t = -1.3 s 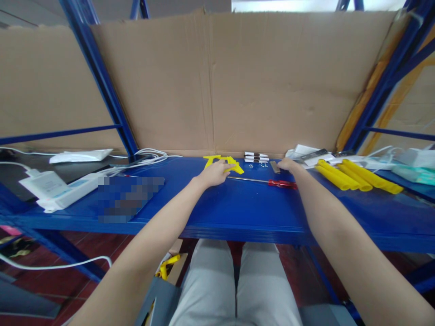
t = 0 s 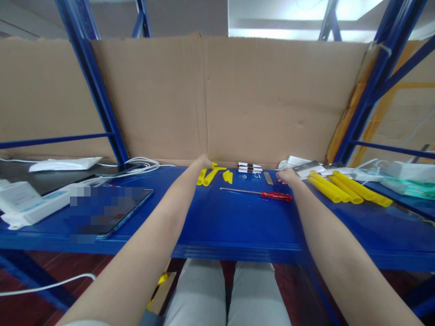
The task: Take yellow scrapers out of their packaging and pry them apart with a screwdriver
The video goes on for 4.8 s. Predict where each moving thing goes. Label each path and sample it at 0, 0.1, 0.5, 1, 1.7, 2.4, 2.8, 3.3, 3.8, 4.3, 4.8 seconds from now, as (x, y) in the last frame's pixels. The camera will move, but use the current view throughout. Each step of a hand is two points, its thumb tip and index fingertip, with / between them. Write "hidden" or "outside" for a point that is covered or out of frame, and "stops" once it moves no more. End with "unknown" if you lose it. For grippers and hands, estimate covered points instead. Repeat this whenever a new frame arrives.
yellow plastic scraper: (324, 183) (324, 183) (324, 183) (324, 183) (318, 179) (311, 159) (259, 158) (241, 172) (229, 169) (235, 164) (230, 163)
black and white packaging card: (308, 168) (308, 168) (308, 168) (308, 168) (307, 169) (295, 146) (249, 150) (234, 163) (221, 159) (226, 157) (234, 166)
left hand: (215, 166)/(214, 164) (215, 168)/(212, 165) (209, 166)/(209, 164) (199, 165)/(201, 160) (205, 172)/(209, 168) (206, 169)/(210, 164) (223, 163)/(222, 157) (223, 163)/(223, 167) (207, 158)/(208, 157) (220, 164)/(222, 163) (225, 165)/(229, 169)
right hand: (276, 175)/(275, 175) (276, 175)/(274, 176) (276, 175)/(275, 176) (287, 171)/(287, 169) (312, 177)/(317, 176) (304, 160)/(305, 153) (262, 162)/(259, 154) (239, 175)/(236, 168) (235, 179)/(238, 175) (239, 171)/(244, 159) (236, 169)/(242, 158)

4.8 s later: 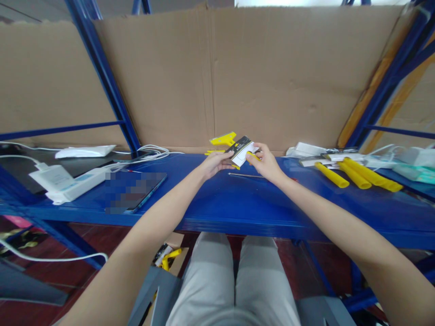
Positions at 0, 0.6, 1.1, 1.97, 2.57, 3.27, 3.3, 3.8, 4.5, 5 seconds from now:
yellow plastic scraper: (238, 149) (233, 155) (234, 158) (230, 158) (227, 157) (226, 159) (226, 159) (224, 159) (209, 151) (210, 155)
black and white packaging card: (243, 151) (239, 151) (235, 149) (232, 155) (233, 155) (230, 158) (230, 158) (229, 159) (234, 158) (259, 149)
right hand: (244, 154)/(250, 144) (240, 157)/(250, 149) (246, 148)/(250, 156) (245, 150)/(249, 159) (246, 150)/(249, 160) (242, 162)/(243, 166) (242, 162)/(243, 166) (241, 164)/(240, 167) (246, 152)/(247, 158) (269, 144)/(271, 143)

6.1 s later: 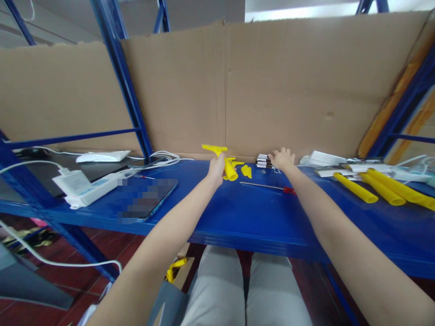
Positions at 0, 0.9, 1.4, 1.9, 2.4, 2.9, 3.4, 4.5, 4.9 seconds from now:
yellow plastic scraper: (225, 164) (225, 163) (224, 166) (227, 173) (228, 183) (228, 185) (229, 190) (230, 181) (231, 180)
left hand: (225, 154)/(227, 155) (231, 158)/(228, 148) (230, 158)/(225, 149) (235, 164)/(232, 157) (242, 174)/(243, 171) (244, 177)/(244, 174) (246, 188)/(246, 186) (241, 180)/(243, 177) (240, 183)/(239, 160)
right hand: (270, 154)/(273, 154) (270, 158)/(271, 157) (292, 162)/(291, 165) (293, 168)/(293, 175) (291, 170)/(293, 179) (289, 173)/(293, 181) (286, 179)/(291, 185) (283, 193)/(288, 191) (283, 188)/(289, 185)

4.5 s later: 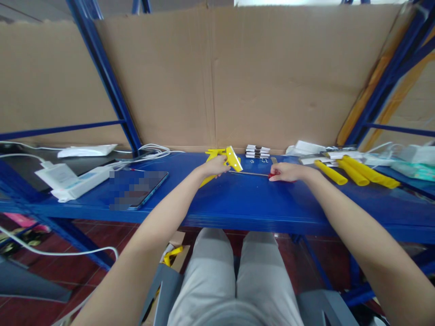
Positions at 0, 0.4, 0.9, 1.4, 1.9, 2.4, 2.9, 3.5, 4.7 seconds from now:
red-handled screwdriver: (268, 175) (270, 171) (271, 169) (269, 165) (271, 163) (270, 163) (270, 165) (265, 160) (261, 157)
left hand: (229, 169)/(231, 166) (229, 172)/(228, 150) (230, 170)/(232, 164) (231, 159)/(232, 158) (229, 154)/(230, 156) (230, 153)/(231, 154) (196, 174)/(200, 167) (225, 150)/(224, 153) (228, 148)/(225, 145)
right hand: (268, 180)/(273, 178) (268, 176)/(274, 172) (269, 174)/(275, 170) (267, 171)/(273, 167) (269, 169)/(275, 166) (270, 168)/(275, 165) (268, 169)/(274, 167) (266, 163)/(269, 163) (264, 162)/(266, 163)

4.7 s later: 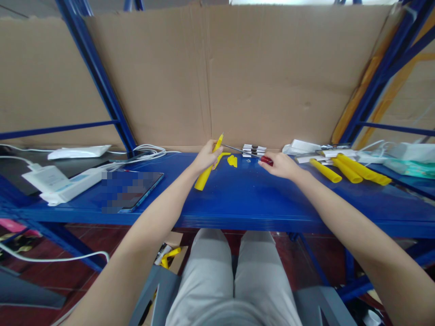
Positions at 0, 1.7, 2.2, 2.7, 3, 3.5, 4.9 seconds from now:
left hand: (224, 148)/(221, 145) (222, 148)/(221, 138) stops

